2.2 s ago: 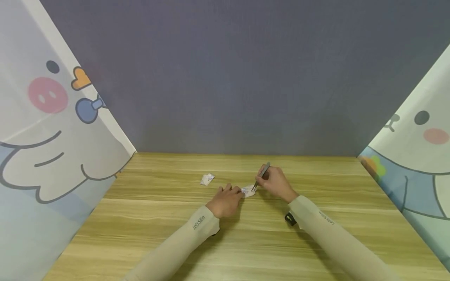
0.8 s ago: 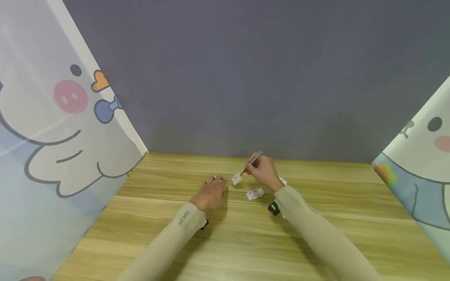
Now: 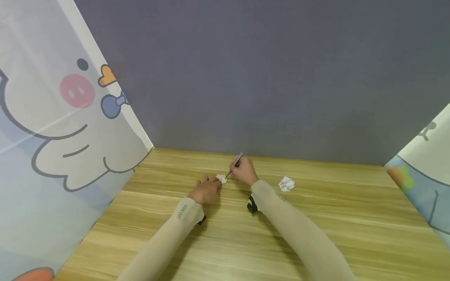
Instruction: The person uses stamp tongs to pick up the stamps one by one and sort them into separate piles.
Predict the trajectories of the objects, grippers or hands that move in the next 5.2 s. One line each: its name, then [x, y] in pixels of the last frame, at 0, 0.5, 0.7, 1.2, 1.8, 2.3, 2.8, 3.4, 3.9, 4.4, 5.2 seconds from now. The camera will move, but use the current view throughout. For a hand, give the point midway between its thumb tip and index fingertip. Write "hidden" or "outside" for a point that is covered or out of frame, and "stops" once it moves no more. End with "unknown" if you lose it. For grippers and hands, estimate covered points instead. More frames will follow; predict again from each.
metal stamp tongs: [234, 165] [245, 163] [255, 163] [275, 171] [277, 176] [281, 173] [275, 165] [246, 158] [233, 161] [231, 162] [258, 164]
small white stamp: hidden hidden hidden hidden [265, 193] [266, 189] [258, 181] [231, 175] [223, 176] stops
left hand: [220, 189] [219, 188] [220, 186] [247, 193] [259, 204] [258, 204] [249, 196] [224, 183] [220, 185] [220, 188] [230, 189]
right hand: [230, 167] [241, 165] [250, 165] [272, 174] [274, 179] [277, 177] [270, 168] [241, 161] [229, 163] [227, 164] [253, 167]

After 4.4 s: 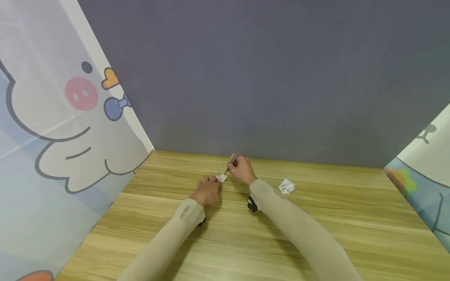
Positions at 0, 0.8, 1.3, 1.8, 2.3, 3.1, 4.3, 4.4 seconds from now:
metal stamp tongs: [231, 165] [258, 167] [274, 182] [273, 184] [274, 182] [254, 169] [235, 168] [237, 168]
small white stamp: hidden hidden hidden [261, 199] [261, 197] [240, 183] [221, 179] [222, 180]
left hand: [220, 190] [231, 192] [251, 208] [256, 211] [256, 211] [230, 195] [219, 191] [219, 191]
right hand: [227, 167] [253, 170] [271, 187] [268, 189] [269, 186] [249, 171] [231, 169] [233, 169]

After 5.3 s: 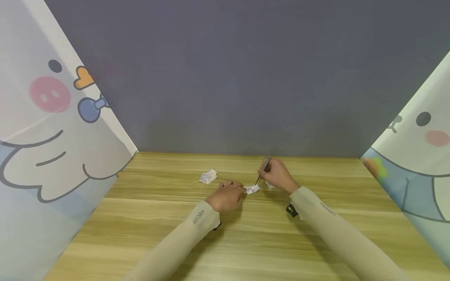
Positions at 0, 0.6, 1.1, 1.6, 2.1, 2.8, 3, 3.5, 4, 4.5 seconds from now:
metal stamp tongs: [263, 171] [263, 173] [265, 171] [285, 163] [283, 165] [277, 165] [271, 166] [263, 173] stops
small white stamp: [254, 189] [253, 188] [253, 186] [273, 180] [274, 180] [272, 181] [272, 181] hidden hidden hidden
left hand: [244, 198] [247, 201] [247, 202] [257, 199] [270, 196] [260, 193] [253, 194] [244, 201] stops
right hand: [261, 174] [260, 178] [262, 176] [281, 166] [280, 169] [275, 168] [268, 170] [260, 177] stops

